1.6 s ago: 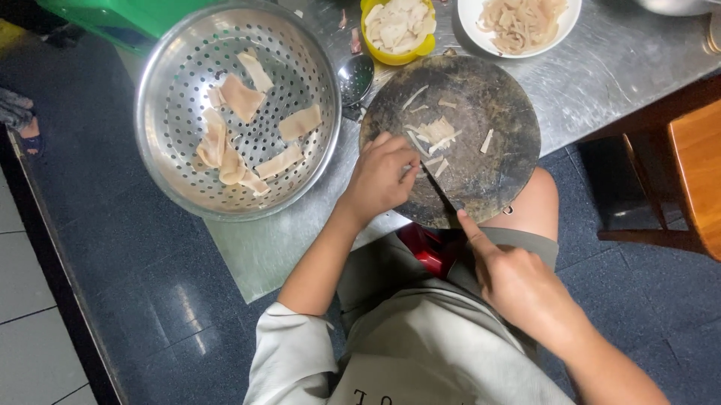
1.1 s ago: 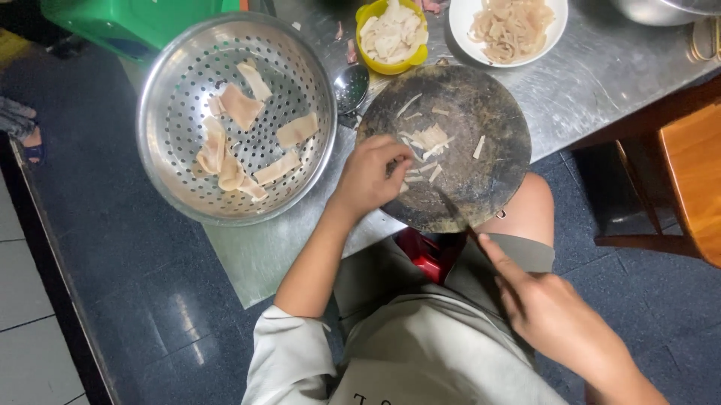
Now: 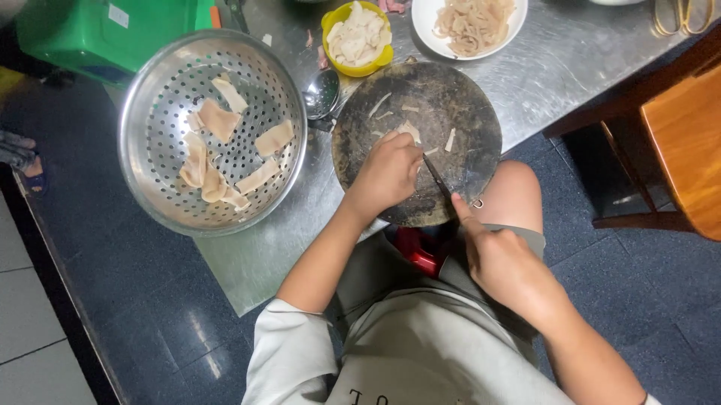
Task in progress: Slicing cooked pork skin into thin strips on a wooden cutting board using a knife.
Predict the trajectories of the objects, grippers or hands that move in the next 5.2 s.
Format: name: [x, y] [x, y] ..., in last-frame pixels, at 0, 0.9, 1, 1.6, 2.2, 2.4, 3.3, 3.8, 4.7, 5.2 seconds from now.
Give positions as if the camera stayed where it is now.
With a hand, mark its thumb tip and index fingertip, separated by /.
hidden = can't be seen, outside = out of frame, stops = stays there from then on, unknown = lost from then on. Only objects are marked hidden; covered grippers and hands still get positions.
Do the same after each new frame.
black-handled kitchen knife: [447, 194] [448, 208] [420, 218] [413, 204] [401, 209] [421, 174] [401, 214] [395, 209] [395, 209] [387, 194]
left hand: [417, 164]/[415, 168] [373, 205]/[362, 191] [367, 201]/[366, 194] [369, 202]/[381, 199] [371, 206]/[380, 200] [371, 207]/[379, 201] [375, 209]/[381, 202] [371, 207]/[376, 206] [369, 208]/[379, 197] [368, 204]/[380, 195]
right hand: [474, 247]/[457, 203] [478, 267]/[459, 215] [455, 270]/[432, 223] [443, 243]/[421, 198] [435, 243]/[407, 205] [457, 221]/[432, 175] [429, 270]/[411, 222] [433, 273]/[404, 223] [433, 266]/[407, 218] [423, 254]/[397, 204]

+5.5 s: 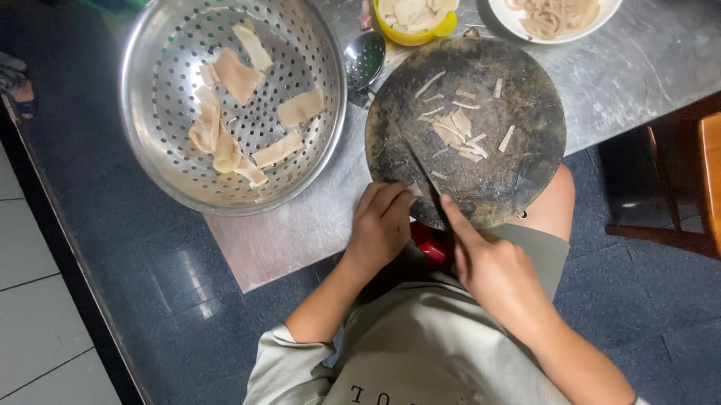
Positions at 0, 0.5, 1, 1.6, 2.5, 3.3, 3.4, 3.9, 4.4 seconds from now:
black-handled kitchen knife: [435, 191] [420, 200] [434, 200] [419, 200] [413, 182] [412, 191] [414, 188] [421, 190] [476, 188]
small pale pork skin piece: [415, 190] [412, 188] [410, 185] [407, 183] [404, 181] [404, 185] [404, 185] [404, 188] [399, 181]
left hand: [406, 196]/[413, 192] [400, 201]/[410, 194] [398, 197]/[408, 192] [404, 198]/[409, 195] [411, 189]/[411, 187] [401, 198]/[408, 193] [401, 195]/[407, 191] [407, 191]/[410, 187] [391, 191]/[396, 180]
right hand: [463, 250]/[444, 201] [447, 262]/[431, 213] [460, 259]/[448, 206] [454, 264]/[432, 210] [444, 222]/[421, 181] [451, 254]/[424, 200] [453, 248]/[426, 190] [449, 235]/[428, 193] [494, 252]/[483, 198]

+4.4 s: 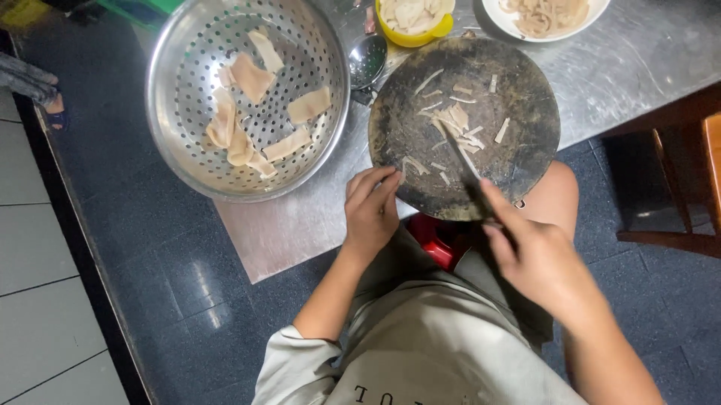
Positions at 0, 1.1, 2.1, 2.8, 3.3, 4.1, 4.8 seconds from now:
black-handled kitchen knife: [475, 177] [453, 198] [506, 214] [534, 213] [478, 195] [450, 184] [441, 178]
rectangular pork skin piece: [309, 105] [309, 105] [318, 108] [430, 173] [432, 174] hidden hidden
left hand: [396, 182]/[400, 171] [231, 127]/[231, 98] [316, 119]/[319, 110] [434, 186]/[430, 155] [424, 205]/[437, 183] [434, 202]/[437, 183] [429, 197]/[435, 185]
right hand: [493, 238]/[482, 186] [489, 228]/[463, 196] [524, 272]/[533, 236] [575, 247]/[605, 283] [505, 215]/[534, 238] [471, 211]/[496, 219] [463, 203]/[490, 210]

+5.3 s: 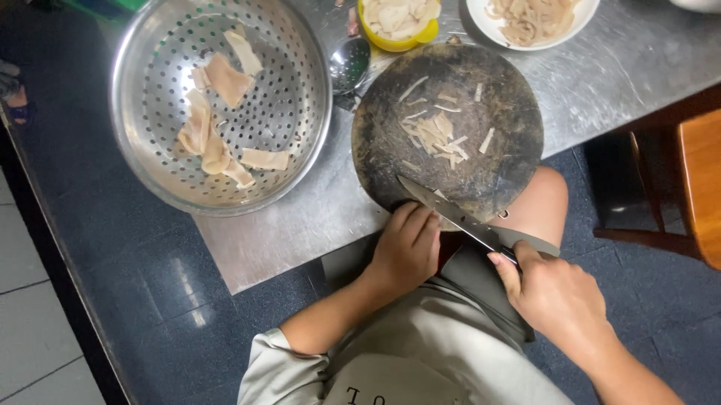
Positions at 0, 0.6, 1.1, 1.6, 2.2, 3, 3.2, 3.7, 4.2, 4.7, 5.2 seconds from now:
black-handled kitchen knife: [464, 223] [467, 222] [446, 205] [496, 214] [527, 173] [535, 138] [519, 103] [499, 187] [473, 252] [504, 197] [483, 206]
round wooden cutting board: [447, 136] [447, 136] [447, 136] [447, 136] [447, 136] [459, 152] [447, 148] [449, 139] stops
rectangular pork skin piece: hidden hidden hidden [458, 199] [399, 155] [423, 215] [422, 220] [445, 208] stops
pile of thin pork skin strips: [433, 135] [433, 135] [433, 135] [433, 135] [433, 135] [449, 157] [436, 154] [440, 147] stops
left hand: [436, 226]/[439, 220] [456, 230]/[456, 218] [458, 231]/[457, 217] [465, 226]/[464, 210] [387, 155]/[392, 158] [417, 216]/[420, 220] [411, 227]/[412, 222] [432, 222]/[438, 219] [434, 230]/[434, 221] [434, 229]/[437, 218] [438, 230]/[441, 216]
right hand: [495, 262]/[527, 270] [491, 261]/[522, 269] [470, 236]/[494, 240] [529, 246]/[541, 248] [515, 196]/[525, 205] [517, 195]/[560, 196] [509, 168]/[549, 165] [528, 226]/[534, 226] [504, 284]/[499, 292] [535, 230]/[544, 246] [517, 241]/[524, 243]

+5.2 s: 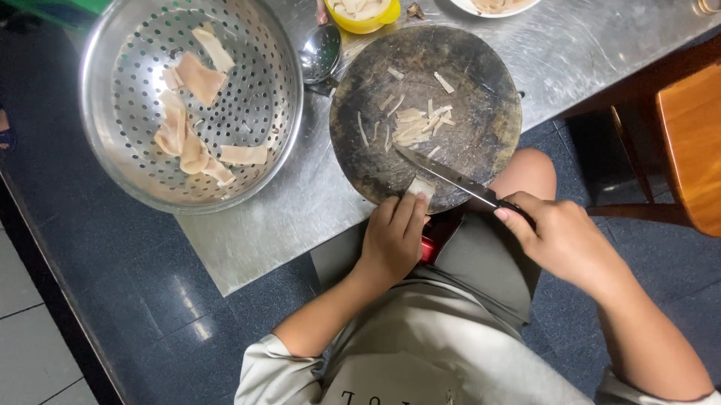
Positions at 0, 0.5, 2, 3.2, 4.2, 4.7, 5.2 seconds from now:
black-handled kitchen knife: [464, 185] [457, 182] [424, 193] [438, 209] [427, 192] [436, 210] [412, 193]
left hand: [421, 211]/[422, 197] [425, 211]/[423, 195] [422, 213]/[427, 202] [430, 208]/[430, 205] [435, 211]/[429, 201] [428, 210]/[428, 207] [428, 208]/[425, 209]
right hand: [500, 215]/[507, 218] [494, 212]/[500, 213] [453, 214]/[459, 217] [471, 234]/[486, 236] [457, 212]/[476, 232] [466, 232]/[487, 253] [436, 207]/[455, 226]

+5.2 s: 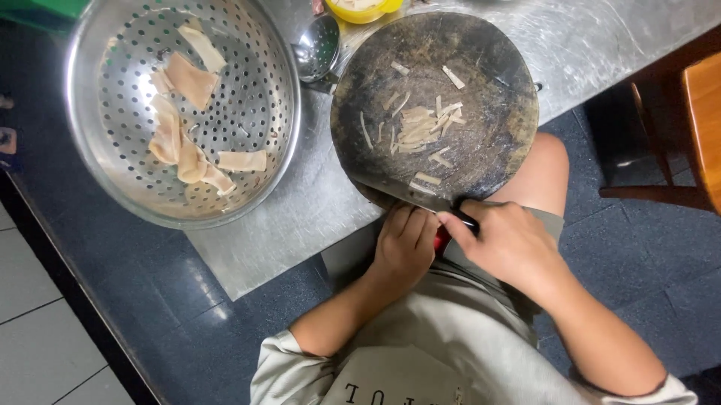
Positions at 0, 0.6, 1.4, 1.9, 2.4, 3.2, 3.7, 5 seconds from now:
black-handled kitchen knife: [419, 199] [439, 220] [413, 198] [442, 217] [430, 209] [444, 219] [436, 215] [440, 214]
left hand: [437, 215]/[433, 215] [415, 229]/[428, 230] [422, 224]/[433, 212] [417, 223]/[431, 219] stops
right hand: [445, 214]/[465, 232] [474, 246]/[500, 260] [448, 217]/[466, 231] [475, 240]/[502, 254] [461, 231]/[484, 233] [480, 242]/[507, 263] [464, 234]/[492, 250] [465, 235]/[492, 254]

